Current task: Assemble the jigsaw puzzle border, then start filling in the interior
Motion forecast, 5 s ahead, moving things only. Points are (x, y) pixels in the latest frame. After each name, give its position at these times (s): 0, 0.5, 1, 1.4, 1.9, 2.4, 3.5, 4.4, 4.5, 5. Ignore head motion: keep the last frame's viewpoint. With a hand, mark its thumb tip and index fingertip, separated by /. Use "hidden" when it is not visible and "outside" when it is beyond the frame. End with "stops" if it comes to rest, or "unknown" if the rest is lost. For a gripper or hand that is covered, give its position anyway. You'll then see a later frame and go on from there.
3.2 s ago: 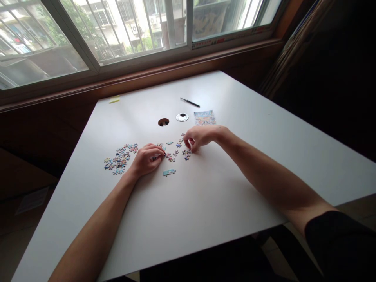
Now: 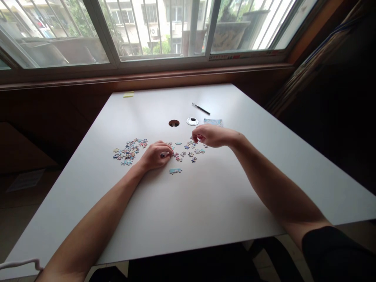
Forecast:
small blue jigsaw piece: hidden hidden hidden hidden (170, 147) (170, 143) (189, 173) (183, 174) stops
left hand: (169, 155)/(173, 156) (169, 155)/(172, 157) (163, 147)/(166, 148) (168, 148)/(172, 146) (169, 149)/(170, 148) (169, 145)/(169, 143) (174, 177)/(181, 175) (176, 178)/(183, 178) stops
right hand: (204, 140)/(197, 142) (192, 160)/(188, 163) (204, 141)/(199, 141) (197, 146)/(194, 144) (190, 147)/(189, 146) (171, 144)/(171, 143) (192, 172)/(187, 175) (190, 176)/(186, 177) stops

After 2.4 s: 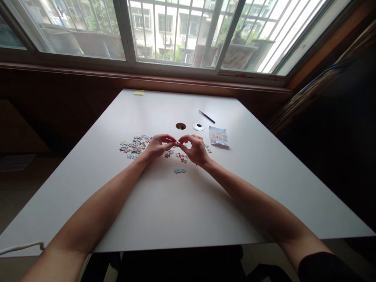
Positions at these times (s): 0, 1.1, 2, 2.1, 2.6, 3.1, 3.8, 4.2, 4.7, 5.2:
small blue jigsaw piece: (177, 143) (193, 173) (187, 173) stops
left hand: (177, 144)/(176, 143) (178, 175)/(186, 174) stops
right hand: (178, 144)/(179, 143) (197, 173)/(192, 175) stops

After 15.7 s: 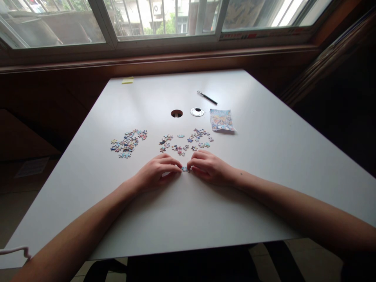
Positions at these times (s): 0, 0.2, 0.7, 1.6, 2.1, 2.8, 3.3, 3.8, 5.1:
right hand: (193, 169)/(188, 170) (194, 169)/(189, 170) (193, 169)/(188, 170) (193, 169)/(189, 170) (193, 168)/(189, 170) (193, 169)/(189, 169) (193, 169)/(189, 170) (194, 168)/(188, 167) (197, 159)/(194, 160)

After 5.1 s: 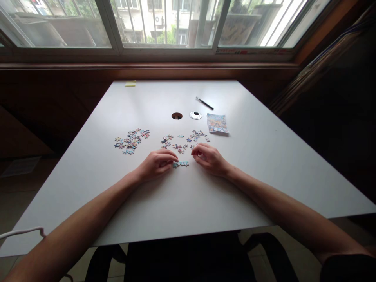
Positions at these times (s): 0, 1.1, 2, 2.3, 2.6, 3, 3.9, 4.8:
light blue jigsaw edge piece: (180, 136) (180, 136) (180, 136) (180, 136) (181, 135) (196, 155) (191, 160) (190, 163)
left hand: (174, 163)/(180, 163) (176, 165)/(183, 165) (178, 168)/(183, 170) (177, 168)/(183, 169) (175, 168)/(184, 168) (176, 169)/(183, 169) (177, 175)/(188, 166) (178, 176)/(191, 165)
right hand: (196, 156)/(193, 156) (190, 168)/(183, 164) (197, 151)/(195, 150) (184, 137)/(182, 134) (181, 133)/(181, 133) (197, 157)/(198, 155) (195, 162)/(193, 162) (194, 165)/(193, 167)

